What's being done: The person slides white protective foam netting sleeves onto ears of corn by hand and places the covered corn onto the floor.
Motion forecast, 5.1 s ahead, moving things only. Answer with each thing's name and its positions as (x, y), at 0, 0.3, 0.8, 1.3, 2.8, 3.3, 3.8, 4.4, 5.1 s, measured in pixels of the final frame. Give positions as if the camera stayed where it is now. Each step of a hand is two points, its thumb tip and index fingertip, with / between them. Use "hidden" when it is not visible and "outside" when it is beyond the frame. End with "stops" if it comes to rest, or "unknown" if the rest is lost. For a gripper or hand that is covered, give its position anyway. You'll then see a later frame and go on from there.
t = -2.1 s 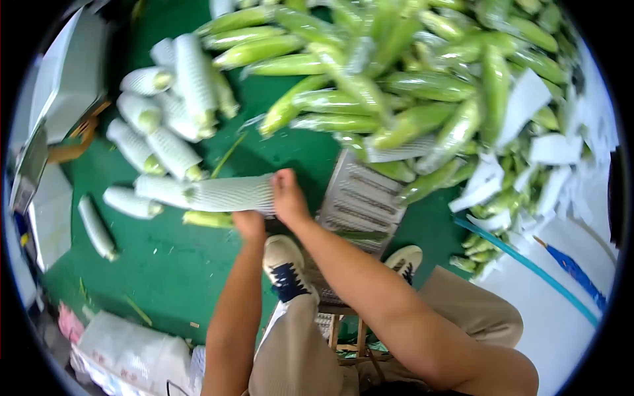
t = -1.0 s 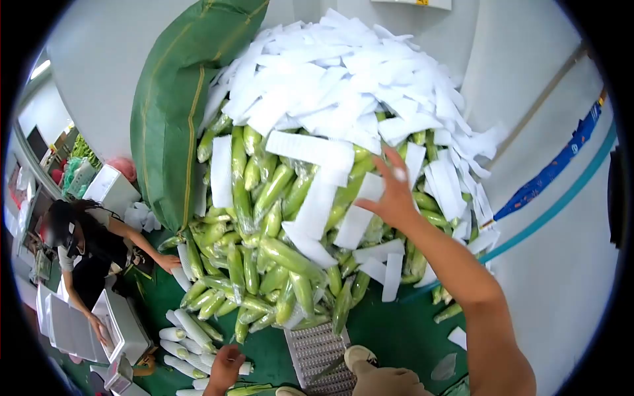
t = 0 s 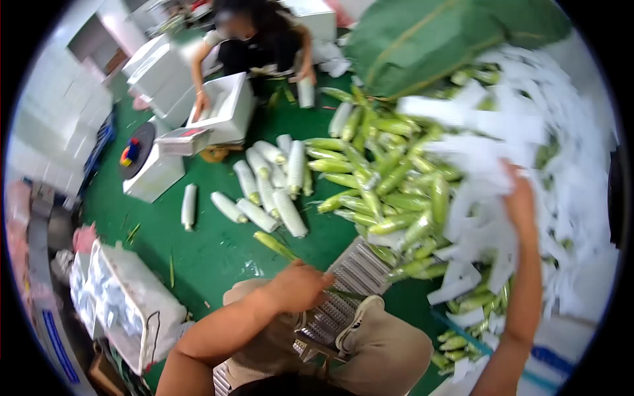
bunch of white foam sleeves: (485, 168) (399, 253) (385, 271) stops
plastic-wrapped ear of corn: (335, 202) (335, 202) (335, 202) hidden hidden hidden (303, 233) (304, 238) (306, 240)
white foam net sleeve: hidden hidden (352, 252) (321, 243) (318, 243) (315, 247) (331, 239) (299, 239) (304, 245)
left hand: (325, 299)/(326, 283) (317, 326)/(321, 308) (312, 240)/(311, 234) (339, 210)/(334, 198) (316, 222)/(315, 218) (313, 228)/(314, 220) (294, 219)/(304, 219) (290, 222)/(296, 222) (292, 221)/(300, 226)
right hand: (507, 197)/(503, 160) (406, 272)/(399, 255) (358, 266)/(363, 258) (330, 250)/(332, 245) (319, 233)/(324, 218) (329, 214)/(334, 212) (322, 222)/(321, 218) (313, 218)/(313, 217) (315, 221)/(315, 221)

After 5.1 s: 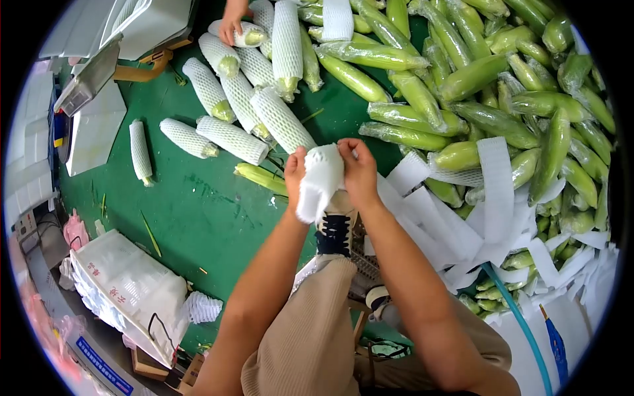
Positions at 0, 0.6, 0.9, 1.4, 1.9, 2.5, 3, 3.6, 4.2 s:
plastic-wrapped ear of corn: (323, 173) (334, 180) (333, 188) (324, 191) (191, 128) stops
white foam net sleeve: (320, 181) (335, 190) (331, 199) (326, 186) (190, 125) stops
plastic-wrapped ear of corn: (404, 137) (404, 137) (404, 137) (404, 137) (404, 137) (412, 142) (395, 156) hidden hidden
white foam net sleeve: hidden hidden hidden hidden hidden (438, 213) (398, 205) (342, 181) (435, 133)
left hand: (295, 148)/(310, 155) (318, 152)/(319, 156) (321, 164)/(322, 159) (315, 155)/(316, 155) (324, 178)/(324, 175) (387, 143)/(384, 121) (410, 160)/(412, 139) (388, 156)/(381, 146) (381, 165)/(389, 140)
right hand: (340, 145)/(338, 144) (344, 149)/(341, 149) (343, 159)/(340, 157) (340, 151)/(337, 152) (339, 163)/(348, 145) (421, 208)/(430, 201) (418, 176)/(425, 158) (385, 162)/(401, 149) (420, 140)/(407, 123)

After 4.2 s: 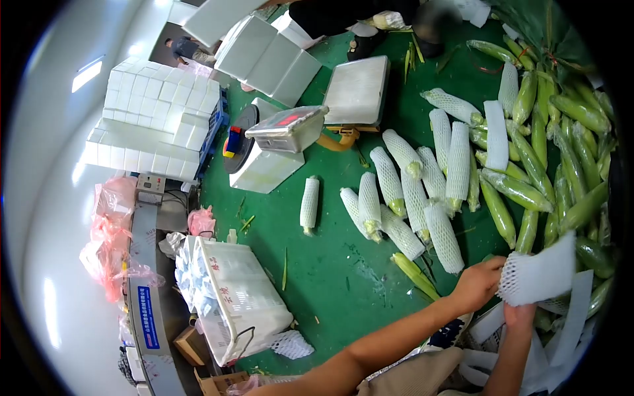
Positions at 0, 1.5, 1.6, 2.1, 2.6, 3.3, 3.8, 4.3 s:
white foam net sleeve: (537, 274) (393, 185) stops
plastic-wrapped ear of corn: hidden (526, 270) (510, 276) (521, 286) (503, 292) (489, 293) (429, 229) (407, 197)
white foam net sleeve: hidden (493, 322) (491, 327) (535, 345) (520, 298) (486, 292) (430, 230) (407, 193)
left hand: (501, 287)/(512, 270) (497, 292)/(501, 266) (488, 291)/(487, 274) (514, 303)/(525, 287) (502, 272)/(509, 272) (493, 268)/(493, 276) (430, 252)/(432, 249) (498, 273)/(515, 245)
right hand: (532, 272)/(528, 257) (508, 305)/(527, 300) (501, 314)/(515, 307) (527, 300)/(519, 300) (530, 286)/(523, 283) (518, 283)/(512, 281) (478, 252)/(468, 247) (513, 347)/(526, 330)

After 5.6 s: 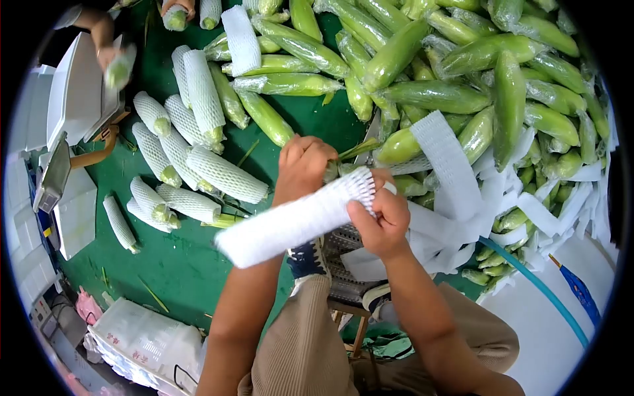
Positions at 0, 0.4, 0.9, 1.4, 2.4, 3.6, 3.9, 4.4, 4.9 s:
plastic-wrapped ear of corn: (327, 170) (339, 177) (321, 169) (321, 170) (250, 142) (222, 137) stops
white foam net sleeve: (295, 220) (388, 152) (337, 155) (316, 169) (250, 142) (220, 136) stops
plastic-wrapped ear of corn: (406, 185) (406, 185) (406, 185) (406, 185) (406, 185) (300, 199) (306, 194) hidden hidden
white foam net sleeve: hidden hidden hidden hidden hidden (355, 235) (336, 227) (267, 218) (256, 202)
left hand: (340, 173)/(337, 155) (337, 173)/(346, 160) (295, 158)/(303, 160) (299, 151)/(302, 153) (255, 146)/(240, 137) (329, 193)/(316, 188) (331, 195)/(317, 159) (304, 197)/(296, 184) (277, 215)/(284, 196)
right hand: (348, 204)/(373, 214) (372, 147)/(364, 137) (339, 155)/(340, 145) (341, 154)/(335, 148) (262, 199)/(283, 148) (351, 227)/(360, 185) (333, 221)/(328, 164) (312, 213)/(334, 211) (301, 183)/(312, 157)

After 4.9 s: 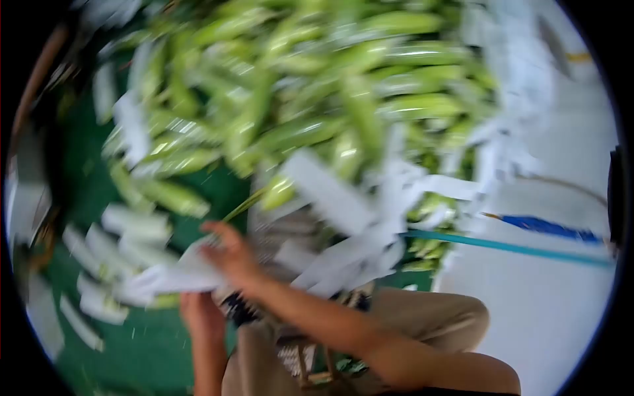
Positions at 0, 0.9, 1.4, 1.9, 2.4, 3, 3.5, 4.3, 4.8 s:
plastic-wrapped ear of corn: hidden (124, 239) (101, 236) stops
white foam net sleeve: (178, 274) (121, 237) (98, 234) stops
plastic-wrapped ear of corn: (173, 196) (173, 196) (165, 195) (168, 211) (186, 223) (213, 272) (196, 253) (220, 248) (228, 245)
white foam net sleeve: hidden (286, 259) (283, 259) (278, 264) (241, 265) (201, 283) (155, 277) (206, 241) (204, 253)
left hand: (193, 282)/(195, 264) (166, 276)/(162, 271) (200, 218)/(202, 207) (165, 192)/(139, 177) (188, 199)/(156, 178) (235, 270)/(226, 258) (210, 245)/(203, 238) (202, 240)/(215, 227) (208, 239)/(220, 241)
right hand: (202, 250)/(205, 226) (169, 273)/(156, 259) (282, 262)/(286, 248) (279, 261)/(287, 253) (252, 255)/(264, 250) (223, 257)/(235, 252) (227, 265)/(239, 254) (242, 216)/(239, 212) (243, 219)/(242, 223)

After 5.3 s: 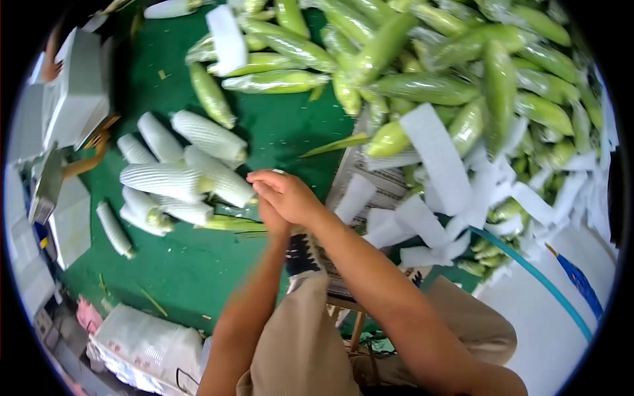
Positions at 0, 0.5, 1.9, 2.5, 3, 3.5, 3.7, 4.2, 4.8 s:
plastic-wrapped ear of corn: (211, 94) (205, 88) (310, 193) (261, 199) (223, 185) (197, 139) stops
white foam net sleeve: (355, 198) (341, 218) (413, 232) (324, 189) (225, 185) (195, 143) stops
plastic-wrapped ear of corn: (276, 81) (276, 81) (276, 81) (276, 81) (276, 81) (276, 81) (280, 85) (275, 177) (305, 200)
white foam net sleeve: hidden (349, 250) (349, 250) hidden hidden (361, 255) (357, 249) (357, 232) (352, 241)
left hand: (280, 187)/(281, 177) (220, 85)/(183, 85) (329, 204)/(323, 178) (276, 204)/(283, 192) (271, 203)/(262, 198) (260, 95)/(250, 87) (239, 67)/(234, 82) (306, 161)/(296, 148) (329, 204)/(325, 174)
right hand: (258, 187)/(251, 181) (349, 199)/(359, 184) (366, 182)/(357, 181) (318, 177)/(311, 165) (279, 171)/(273, 170) (363, 252)/(361, 238) (365, 251)/(366, 243) (342, 240)/(350, 228) (361, 207)/(359, 201)

